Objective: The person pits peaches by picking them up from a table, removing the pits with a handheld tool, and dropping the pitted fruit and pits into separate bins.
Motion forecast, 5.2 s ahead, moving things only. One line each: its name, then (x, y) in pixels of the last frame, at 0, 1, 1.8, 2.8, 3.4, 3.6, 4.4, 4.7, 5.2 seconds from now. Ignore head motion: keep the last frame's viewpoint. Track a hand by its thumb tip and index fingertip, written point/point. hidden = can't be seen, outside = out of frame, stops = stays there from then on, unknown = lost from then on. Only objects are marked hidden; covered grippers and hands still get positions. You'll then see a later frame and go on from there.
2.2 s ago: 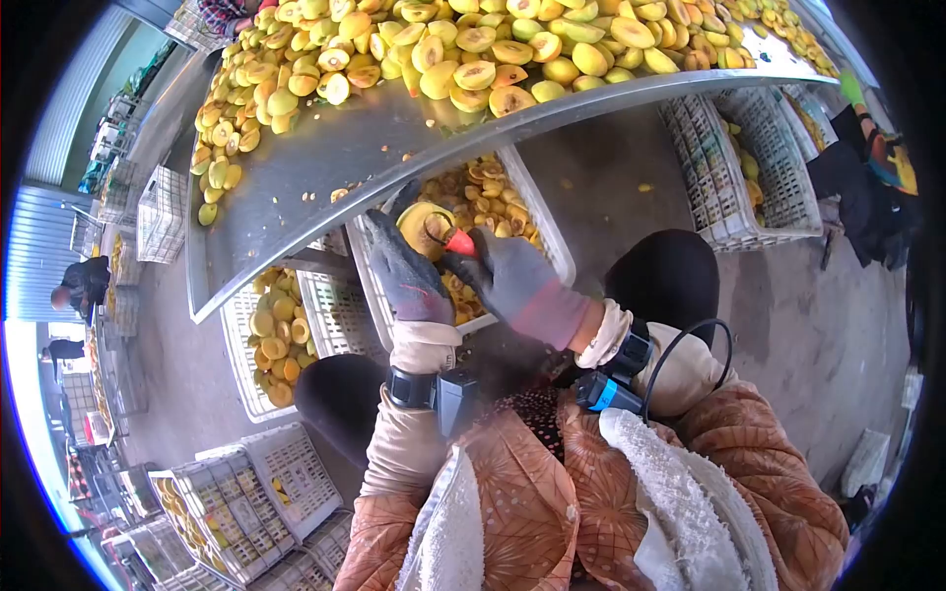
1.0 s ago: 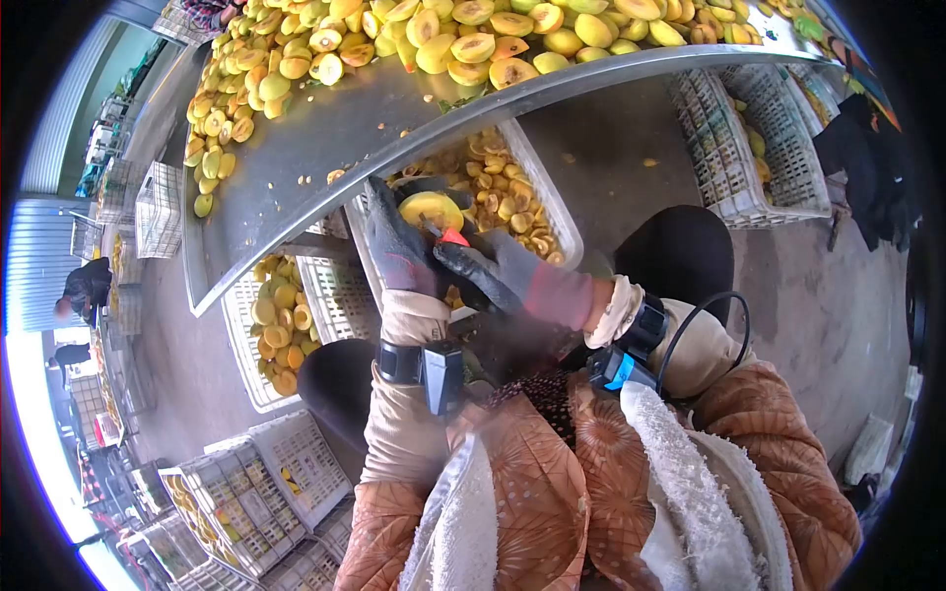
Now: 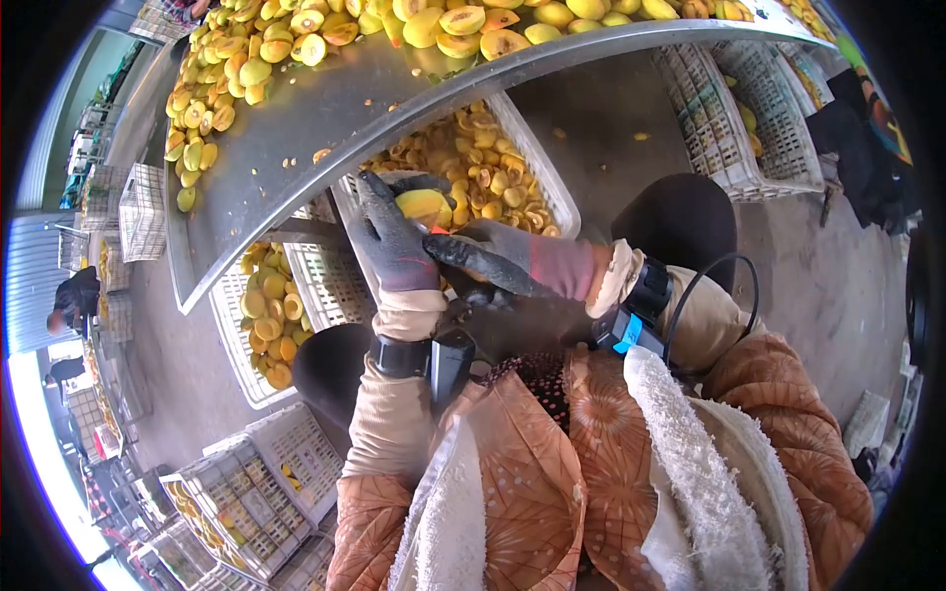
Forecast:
red-handled pitting tool: (440, 232) (472, 198) (448, 204) (447, 219) (458, 201) (450, 201) (450, 174) (427, 212) (431, 214)
yellow peach half: hidden (427, 16) (396, 184) (417, 197) hidden hidden hidden hidden hidden
yellow peach half: (463, 21) (463, 21) (463, 21) (463, 21) (463, 21) (463, 21) (381, 141) (374, 200) (385, 208)
left hand: (369, 175)/(417, 179) (452, 24)/(430, 12) (341, 165)/(387, 146) (342, 180)/(391, 164) (256, 242)/(255, 238) (329, 116)/(318, 108) (393, 143)/(381, 126) (358, 195)/(370, 182) (336, 193)/(366, 172)
right hand: (435, 265)/(432, 270) (472, 216)/(497, 213) (444, 223)/(462, 212) (443, 243)/(456, 244) (442, 222)/(464, 236) (442, 210)/(467, 227) (443, 195)/(454, 190) (416, 235)/(436, 228) (422, 235)/(440, 233)

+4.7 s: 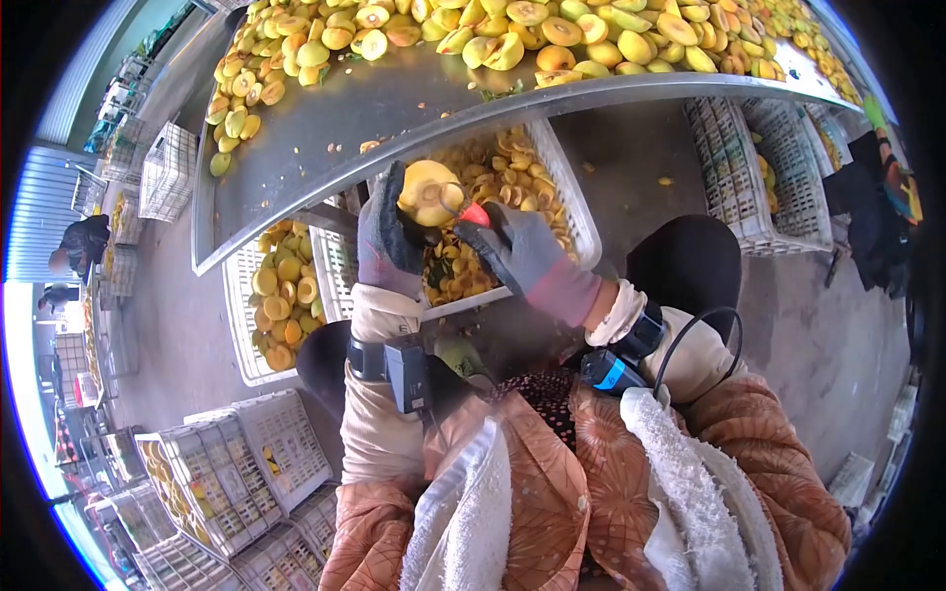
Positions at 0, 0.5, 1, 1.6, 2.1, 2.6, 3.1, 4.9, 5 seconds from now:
red-handled pitting tool: (473, 214) (477, 216) (481, 222) (466, 269) (475, 225) (502, 191) (492, 200) (464, 256) (469, 252)
yellow peach half: (429, 192) (439, 201) (455, 205) (465, 227) (280, 253) hidden hidden hidden hidden
yellow peach half: hidden hidden hidden hidden hidden (462, 31) (427, 160) (453, 224) (455, 229)
left hand: (412, 186)/(423, 177) (393, 180)/(422, 166) (403, 189)/(448, 173) (434, 169)/(480, 197) (275, 236)/(293, 202) (484, 59)/(476, 29) (448, 178)/(425, 141) (420, 193)/(447, 198) (409, 193)/(451, 203)
right hand: (461, 232)/(477, 231) (467, 233)/(480, 236) (474, 236)/(470, 239) (463, 259)/(455, 282) (475, 238)/(475, 261) (496, 193)/(495, 227) (481, 217)/(492, 219) (467, 247)/(487, 300) (465, 254)/(485, 302)

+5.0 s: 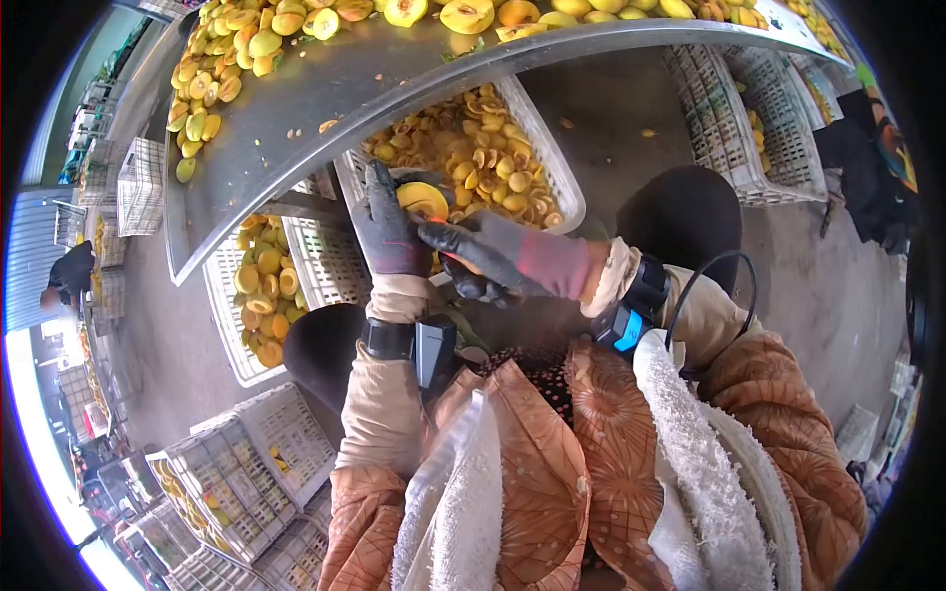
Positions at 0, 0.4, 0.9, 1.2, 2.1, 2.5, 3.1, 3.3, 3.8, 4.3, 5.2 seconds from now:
red-handled pitting tool: (435, 225) (427, 247) (461, 169) (473, 157) (438, 190) (462, 144) (447, 172) (448, 178) (453, 187) (437, 197) (455, 232)
yellow peach half: (406, 10) (406, 10) (406, 10) (410, 7) (374, 186) (424, 152) (408, 154) (411, 161) (430, 159) (416, 173) (436, 179)
left hand: (366, 170)/(414, 174) (344, 170)/(410, 169) (274, 81)/(290, 71) (415, 8)/(382, 15) (318, 176)/(360, 145) (397, 151)/(420, 135) (355, 148)/(380, 131) (355, 146)/(376, 136) (395, 146)/(419, 139) (355, 160)/(397, 149) (394, 155)/(417, 152)
right hand: (429, 227)/(459, 276) (426, 227)/(449, 280) (452, 175)/(457, 217) (465, 160)/(467, 194) (425, 219)/(447, 193) (448, 168)/(466, 140) (436, 189)/(457, 181) (437, 196)/(455, 193) (442, 193)/(454, 231) (429, 197)/(438, 234) (446, 206)/(464, 257)

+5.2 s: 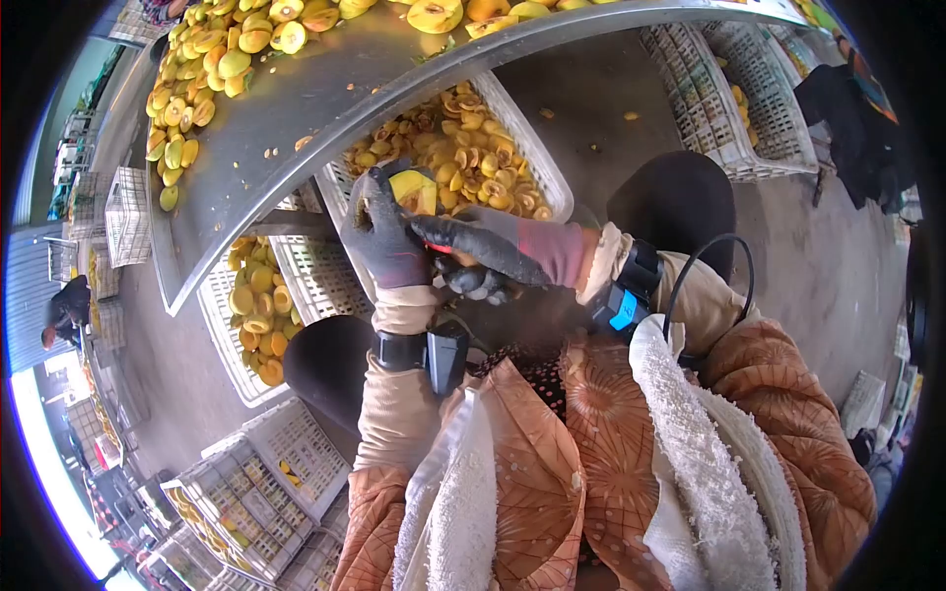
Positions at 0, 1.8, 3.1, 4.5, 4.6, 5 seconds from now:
red-handled pitting tool: (438, 245) (438, 179) (428, 212) (425, 225) (449, 211) (465, 199)
yellow peach half: (435, 15) (350, 167) (397, 187) (263, 242) (228, 283) hidden
left hand: (367, 171)/(393, 164) (374, 177)/(350, 152) (402, 183)/(397, 161) (239, 282)/(271, 222) (218, 303)/(241, 235) (504, 13)/(463, 18)
right hand: (425, 219)/(449, 269) (435, 201)/(448, 186) (427, 237)/(448, 213) (431, 265)/(444, 270) (444, 233)/(469, 228) (466, 214)/(485, 207)

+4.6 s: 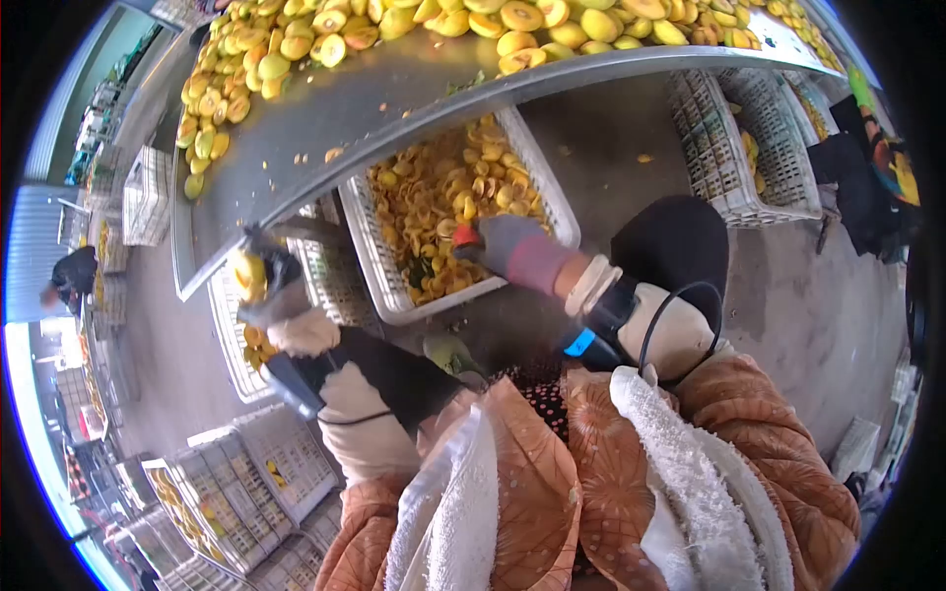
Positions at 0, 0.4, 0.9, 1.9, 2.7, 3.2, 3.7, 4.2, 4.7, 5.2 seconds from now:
red-handled pitting tool: (464, 235) (480, 225) (489, 194) (441, 241) (446, 234) (467, 202) (482, 183) (442, 218) (453, 228) (426, 252)
yellow peach half: (522, 61) (530, 51) (399, 105) (414, 215) (249, 270) hidden hidden hidden hidden hidden
yellow peach half: hidden hidden hidden hidden hidden outside (420, 135) (407, 202) (437, 201) (351, 230)
left hand: (237, 291)/(267, 231) (532, 54)/(495, 54) (401, 107)/(404, 98) (316, 196)/(411, 181) (239, 265)/(258, 223) (490, 1)/outside (425, 124)/(418, 109) (373, 184)/(394, 167) (366, 167)/(417, 167) (324, 213)/(371, 210)
right hand: (457, 255)/(481, 254) (480, 240)/(498, 235) (477, 211)/(497, 203) (434, 262)/(441, 254) (441, 247)/(466, 262) (461, 212)/(484, 226) (472, 201)/(483, 198) (437, 237)/(445, 231) (447, 240)/(455, 248) (427, 256)/(445, 279)

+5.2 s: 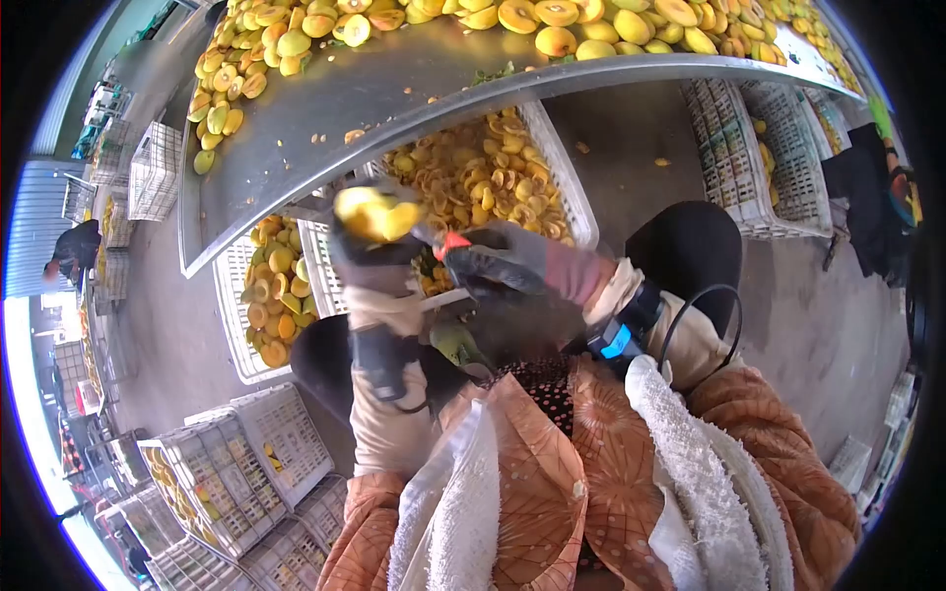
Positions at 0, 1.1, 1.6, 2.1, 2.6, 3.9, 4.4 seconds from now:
red-handled pitting tool: (451, 242) (483, 205) (526, 140) (487, 172) (477, 201) (472, 211) (463, 234)
yellow peach half: hidden outside (441, 159) (447, 191) (432, 197) (448, 191) (448, 205)
left hand: (346, 195)/(396, 195) (530, 34)/(526, 8) (408, 146)/(429, 133) (459, 189)/(458, 171) (397, 180)/(414, 158) (395, 180)/(424, 165) (390, 184)/(441, 185)
right hand: (453, 246)/(468, 271) (482, 218)/(506, 219) (504, 162)/(512, 144) (470, 199)/(476, 183) (466, 215)/(480, 223) (461, 227)/(457, 233) (472, 271)/(453, 260)

